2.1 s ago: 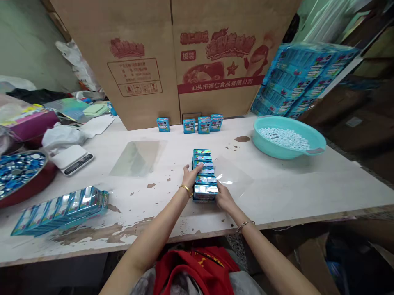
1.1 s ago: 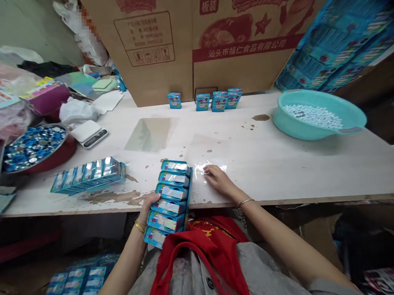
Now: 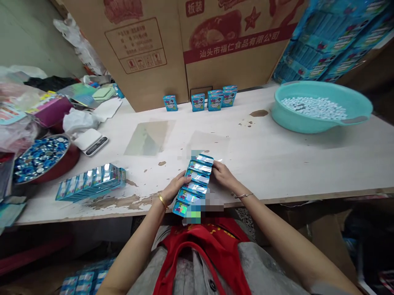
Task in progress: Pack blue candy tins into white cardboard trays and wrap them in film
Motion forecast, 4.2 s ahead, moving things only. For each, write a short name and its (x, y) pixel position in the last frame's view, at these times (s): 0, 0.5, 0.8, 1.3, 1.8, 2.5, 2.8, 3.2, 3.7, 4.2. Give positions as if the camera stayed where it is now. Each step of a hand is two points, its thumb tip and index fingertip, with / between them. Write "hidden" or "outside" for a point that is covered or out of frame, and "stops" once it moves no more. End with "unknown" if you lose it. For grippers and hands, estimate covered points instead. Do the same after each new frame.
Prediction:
filled tray of blue candy tins: (195, 188) (191, 188) (191, 187) (190, 187) (192, 186) (182, 199) (179, 208) (192, 174) (195, 174) (195, 169)
clear film sleeve: (208, 147) (207, 146) (206, 143) (202, 142) (199, 147) (181, 188) (177, 201) (196, 173) (194, 173) (195, 168)
left hand: (191, 178)/(194, 175) (187, 156)/(189, 158) (186, 154)/(185, 158) (186, 153)/(183, 159) (182, 166)/(180, 171) (172, 217)/(171, 221) (179, 247)/(175, 250) (192, 189)/(189, 177) (171, 175)/(172, 172) (172, 171)/(171, 170)
right hand: (212, 168)/(204, 167) (213, 161)/(212, 166) (211, 160)/(212, 164) (210, 161)/(209, 166) (210, 172)/(212, 173) (203, 210)/(203, 215) (204, 231)/(208, 238) (237, 170)/(236, 173) (223, 174)/(228, 184) (225, 170)/(232, 181)

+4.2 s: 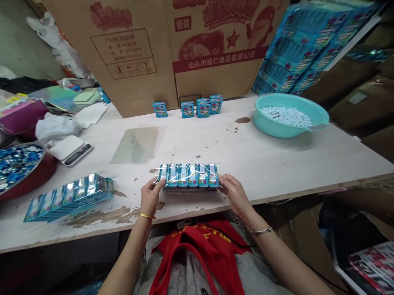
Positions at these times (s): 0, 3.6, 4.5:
filled tray of blue candy tins: (189, 176) hidden (47, 189)
clear film sleeve: (189, 175) hidden (48, 188)
white and blue folding cardboard tray: hidden (4, 102) (198, 191)
left hand: (166, 180)/(164, 179) (32, 238)/(51, 214) (187, 236)/(186, 230)
right hand: (219, 176)/(225, 186) (116, 219)/(142, 175) (216, 212)/(212, 211)

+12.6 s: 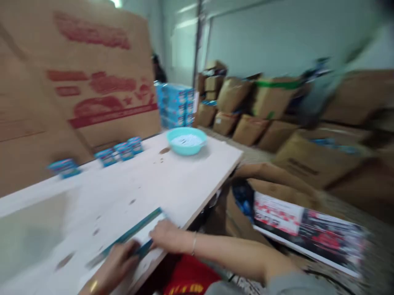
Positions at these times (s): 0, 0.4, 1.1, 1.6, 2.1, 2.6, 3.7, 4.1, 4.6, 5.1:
white and blue folding cardboard tray: (137, 236) (137, 251) (137, 256) (139, 255) (138, 258) (147, 248) (145, 248) (144, 248) (144, 244) (141, 243)
left hand: (138, 259)/(139, 253) (136, 280)/(140, 266) (135, 286)/(138, 266) (140, 275)/(140, 266) (103, 275)/(128, 254) outside/(143, 288) outside (148, 279)/(144, 292) (149, 278)/(144, 293) (148, 273)/(147, 283)
right hand: (148, 250)/(154, 242) (155, 259)/(155, 252) (155, 259)/(156, 257) (155, 259)/(155, 253) outside/(142, 285) outside/(161, 270) (155, 267)/(159, 269) (170, 276)/(150, 264) (165, 261)/(158, 266) (175, 278)/(155, 266)

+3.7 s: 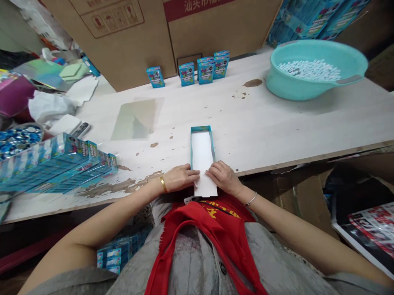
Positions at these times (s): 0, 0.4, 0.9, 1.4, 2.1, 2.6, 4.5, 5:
white and blue folding cardboard tray: (203, 157) (202, 157) (203, 154) (202, 153) (200, 148) (197, 148) (214, 122) hidden
bunch of blue candy tins: (201, 71) (201, 71) (201, 71) (201, 71) (201, 71) (201, 71) (194, 69) (182, 87)
left hand: (195, 183)/(198, 183) (201, 176)/(196, 180) (202, 175)/(196, 180) (202, 173)/(199, 176) (202, 170)/(200, 161) (204, 173)/(201, 174) (199, 74)/(197, 48) (187, 87)/(183, 74)
right hand: (207, 172)/(209, 175) (216, 183)/(206, 169) (216, 174)/(210, 173) (219, 187)/(210, 172) (208, 175)/(205, 165) (207, 173)/(204, 168) (226, 130)/(223, 122) unknown

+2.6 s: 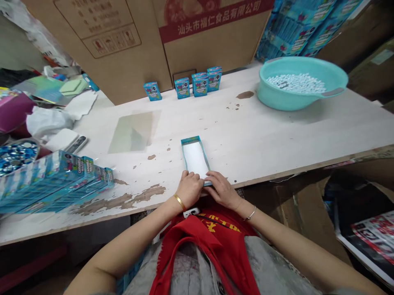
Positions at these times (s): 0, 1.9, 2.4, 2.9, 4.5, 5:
white and blue folding cardboard tray: (196, 160) (211, 134) hidden hidden hidden hidden
bunch of blue candy tins: (195, 85) (191, 83) (180, 100) (180, 100) (190, 130) (190, 130)
single blue candy tin: (153, 91) (153, 91) (153, 91) (153, 91) (209, 80) (208, 83)
left hand: (203, 186)/(201, 187) (196, 89)/(193, 65) (184, 100)/(181, 88) (181, 96)/(180, 73) (208, 81)/(208, 74) (210, 85)/(215, 60)
right hand: (207, 186)/(204, 181) (224, 141)/(221, 133) unknown

